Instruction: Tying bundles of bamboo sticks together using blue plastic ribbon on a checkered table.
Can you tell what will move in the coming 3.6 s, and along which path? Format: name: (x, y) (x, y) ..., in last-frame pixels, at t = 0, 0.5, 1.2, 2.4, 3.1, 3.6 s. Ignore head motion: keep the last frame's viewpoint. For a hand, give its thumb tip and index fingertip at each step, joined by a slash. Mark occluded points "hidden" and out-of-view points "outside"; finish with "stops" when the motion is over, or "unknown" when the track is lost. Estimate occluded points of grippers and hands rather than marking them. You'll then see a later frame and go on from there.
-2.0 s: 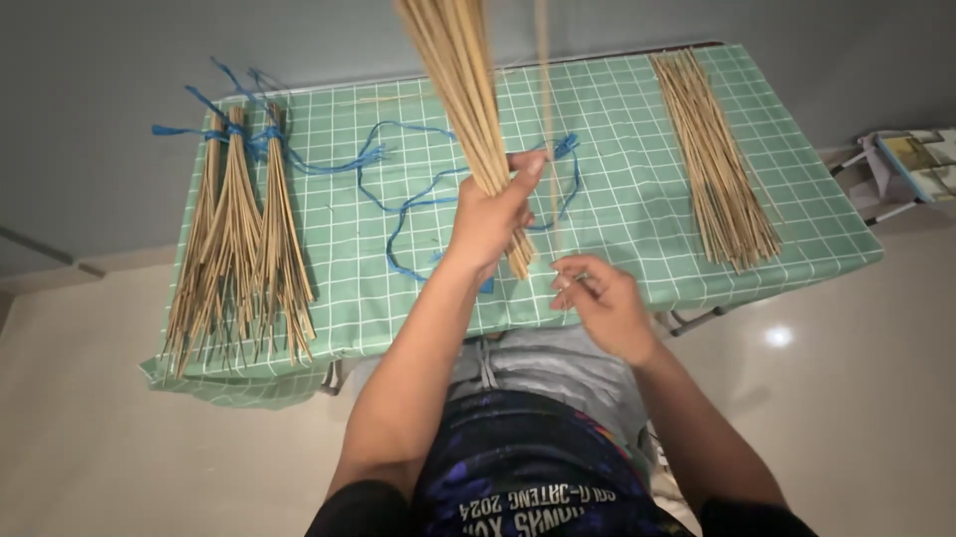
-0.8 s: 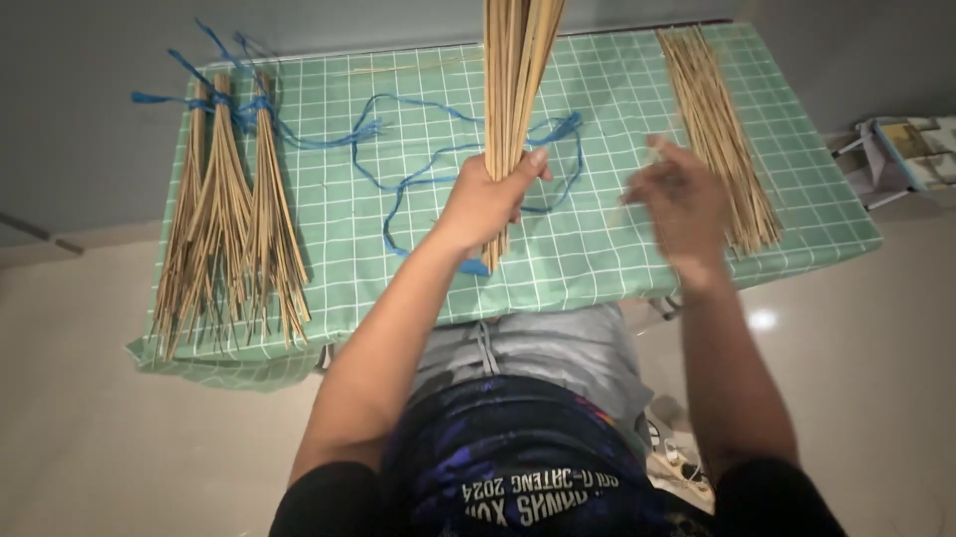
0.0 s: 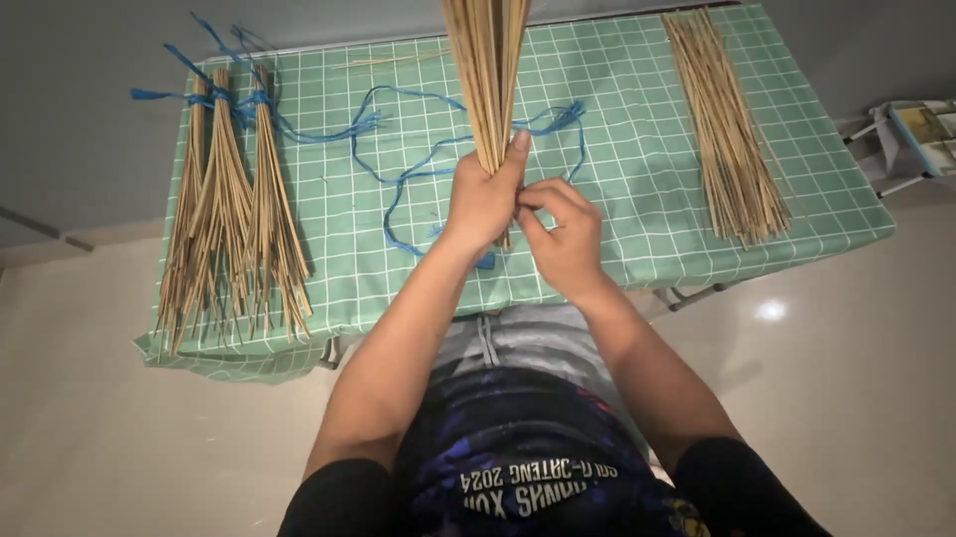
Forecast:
bundle of bamboo sticks: (487, 67) (563, 72) (602, 77) (502, 82) (493, 68) (425, 60)
single bamboo stick: hidden hidden hidden hidden (714, 145) (508, 146)
left hand: (520, 134)/(520, 175) (572, 194)/(524, 138) (549, 215)/(539, 231) (542, 216)/(541, 240) (546, 201)/(554, 213) (511, 158)/(515, 154)
right hand: (516, 205)/(511, 203) (501, 187)/(494, 129) (508, 174)/(507, 152) (744, 197)/(733, 214) (708, 236)/(710, 220) (557, 304)/(552, 298)

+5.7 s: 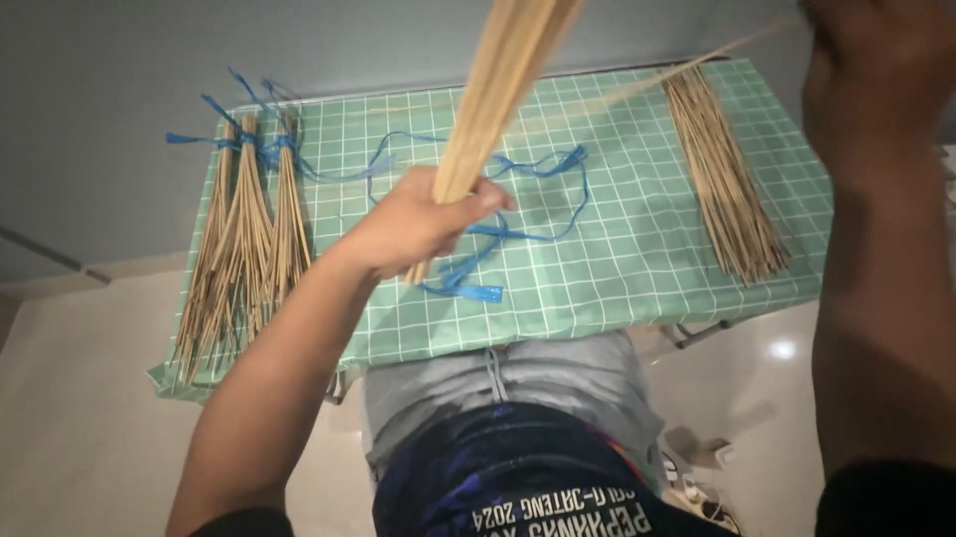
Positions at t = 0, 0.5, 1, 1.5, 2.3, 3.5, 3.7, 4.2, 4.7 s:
bundle of bamboo sticks: (500, 75) (465, 83) (467, 104) (434, 99) (692, 143) (322, 127) (339, 116) (279, 118) (277, 114)
single bamboo stick: (657, 78) (563, 85) (541, 92) hidden hidden hidden hidden hidden hidden
blue plastic ribbon: (370, 182) (370, 182) (370, 182) (370, 182) (370, 182) (461, 211) (504, 198) (517, 229) (581, 244)
left hand: (494, 195)/(497, 203) (507, 178)/(517, 193) (521, 193)/(533, 210) (515, 207)/(532, 226) (563, 266)/(545, 291) (423, 265)/(432, 289) (432, 254)/(444, 280) (417, 171)/(435, 234) (480, 201)/(489, 250)
right hand: (823, 35)/outside (538, 225)/(543, 198) (518, 238)/(517, 228) (515, 260)/(511, 240) (540, 233)/(537, 214) (504, 230)/(497, 228) (571, 137)/(569, 133) (577, 193)/(545, 204) (606, 213)/(542, 201)

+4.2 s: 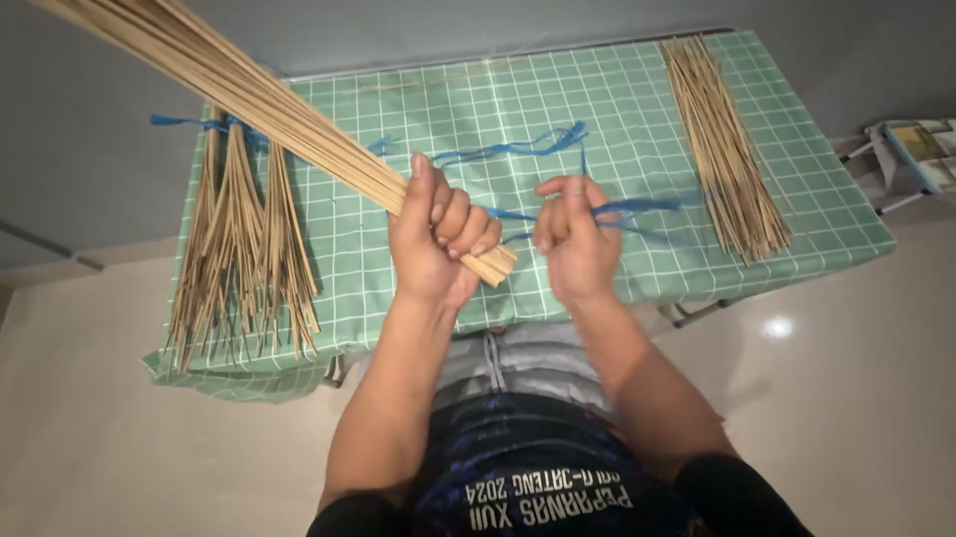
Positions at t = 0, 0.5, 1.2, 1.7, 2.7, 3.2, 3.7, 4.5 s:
bundle of bamboo sticks: (254, 101) (254, 98) (217, 186) (275, 134) (271, 135) (328, 138) (336, 114) (263, 252)
blue plastic ribbon: (515, 216) (582, 232) (552, 233) (565, 232) (518, 274) (522, 279) (564, 259) (684, 205)
left hand: (404, 157)/(425, 223) (474, 188)/(484, 240) (453, 180)/(467, 214) (499, 213)/(509, 235) (500, 227)/(513, 201) (525, 250)/(530, 237) (481, 220)/(515, 148) (441, 263)/(396, 273)
right hand: (578, 179)/(544, 190) (607, 199)/(540, 187) (614, 191)/(559, 189) (558, 203)/(518, 200) (505, 298)/(516, 306) (499, 294)/(518, 318) (559, 269)/(569, 263) (658, 151)/(647, 144)

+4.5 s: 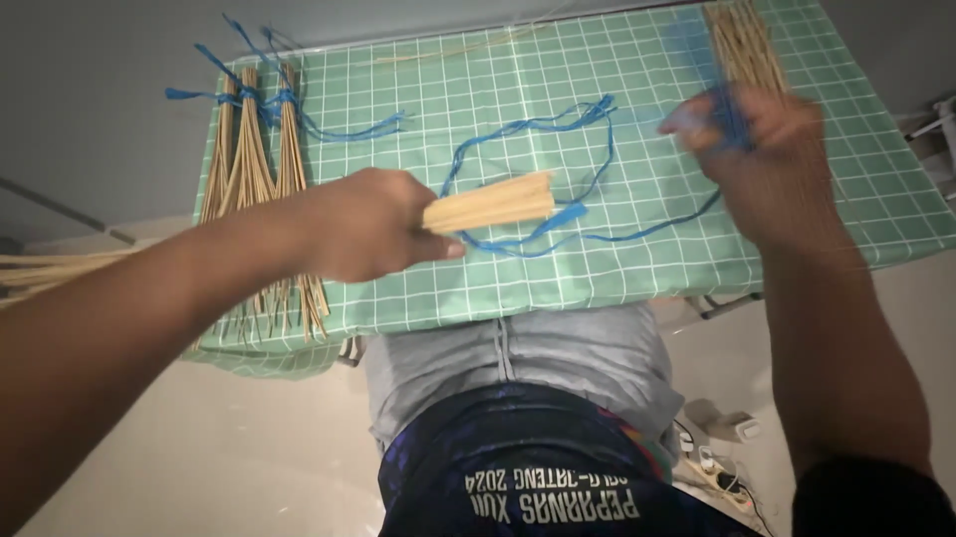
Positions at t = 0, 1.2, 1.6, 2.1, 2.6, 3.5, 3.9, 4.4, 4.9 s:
bundle of bamboo sticks: (276, 236) (362, 219) (289, 179) (259, 236) (243, 233) (256, 256) (266, 186) (275, 157) (281, 173)
blue plastic ribbon: (714, 194) (560, 156) (510, 156) (537, 256) (500, 168) (534, 225) (538, 202) (533, 158) (541, 208)
left hand: (454, 251)/(409, 260) (571, 230)/(534, 256) (507, 148)/(466, 155) (518, 284)/(471, 244) (468, 198)/(438, 159) (530, 265)/(445, 219) (472, 188)/(454, 200) (522, 167)/(482, 142) (498, 202)/(490, 199)
right hand: (687, 136)/(675, 129) (760, 59)/(634, 72) (587, 259)/(575, 231) (537, 173)/(532, 172) (537, 273)/(537, 264) (548, 268)/(516, 264) (504, 299)/(486, 249) (612, 240)/(596, 218) (626, 254)/(579, 229)

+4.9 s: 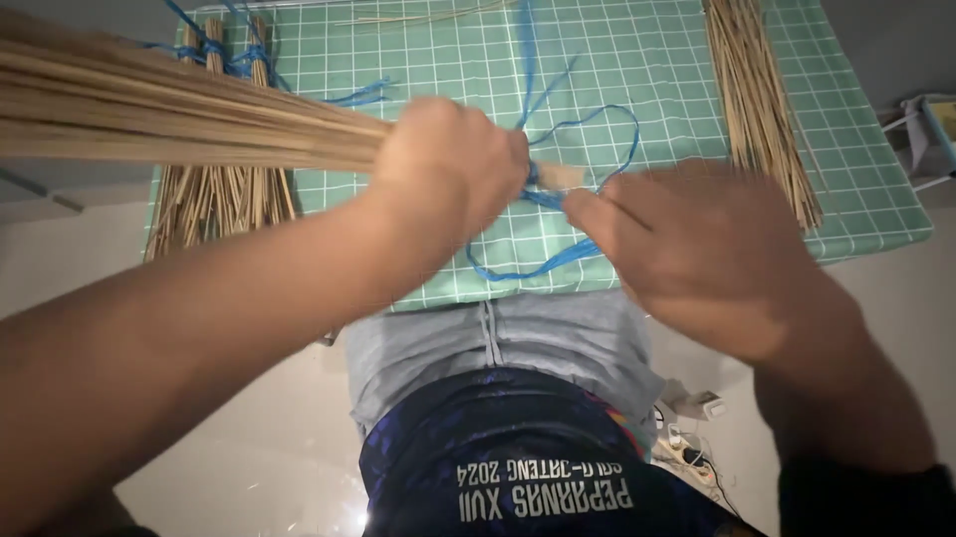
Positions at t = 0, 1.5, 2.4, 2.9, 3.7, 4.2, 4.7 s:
bundle of bamboo sticks: (239, 122) (392, 194) (275, 206) (352, 258) (252, 208) (293, 231) (297, 218)
blue plastic ribbon: (532, 173) (568, 114) (561, 226) (587, 232) (546, 257) (521, 138) (511, 148)
left hand: (484, 166)/(475, 162) (593, 143)/(508, 189) (561, 256)/(483, 214) (571, 249)/(526, 277) (502, 241)/(487, 232) (523, 160)/(465, 141) (467, 153)/(460, 151)
right hand: (623, 224)/(574, 196) (610, 246)/(605, 217) (583, 166)/(566, 153) (575, 270)/(576, 259) (621, 219)/(622, 207) (544, 287)/(532, 264) (594, 264)/(558, 227)

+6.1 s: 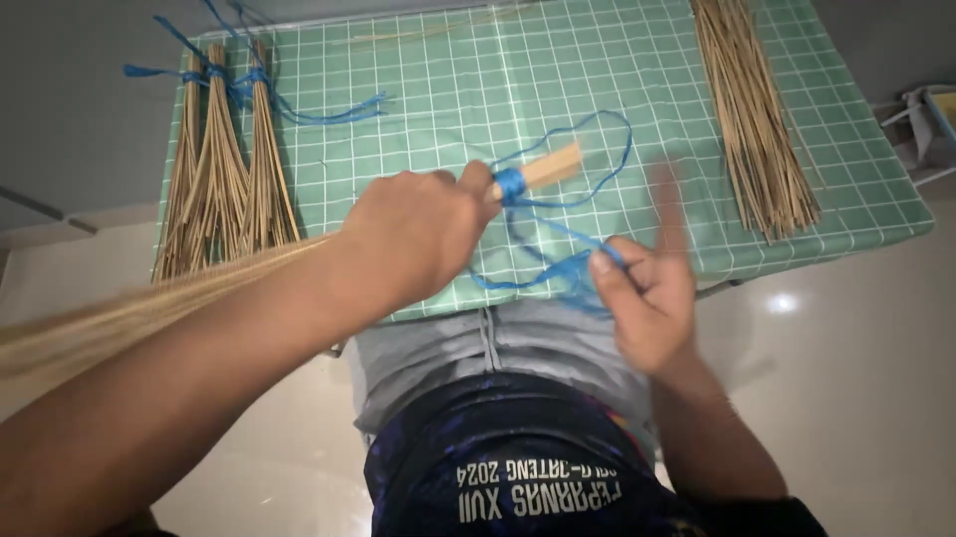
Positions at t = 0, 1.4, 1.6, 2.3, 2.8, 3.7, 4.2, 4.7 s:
bundle of bamboo sticks: (299, 261) (278, 235) (341, 258) (478, 322) (488, 305) (485, 300) (481, 306) (482, 308)
blue plastic ribbon: (509, 186) (562, 269) (613, 248) (553, 199) (541, 189) (539, 177) (556, 185) (549, 187)
left hand: (492, 204)/(462, 195) (509, 258)/(504, 254) (595, 270)/(589, 200) (540, 202)/(545, 184) (529, 182)/(545, 170) (529, 189)/(536, 178) (552, 207)/(562, 195) (550, 197)/(549, 190)
right hand: (600, 266)/(598, 303) (622, 224)/(598, 201) (578, 238)/(578, 239) (561, 205)/(563, 214) (568, 196)/(563, 202) (556, 174)/(552, 159) (550, 181)/(559, 168) (536, 199)/(594, 134)

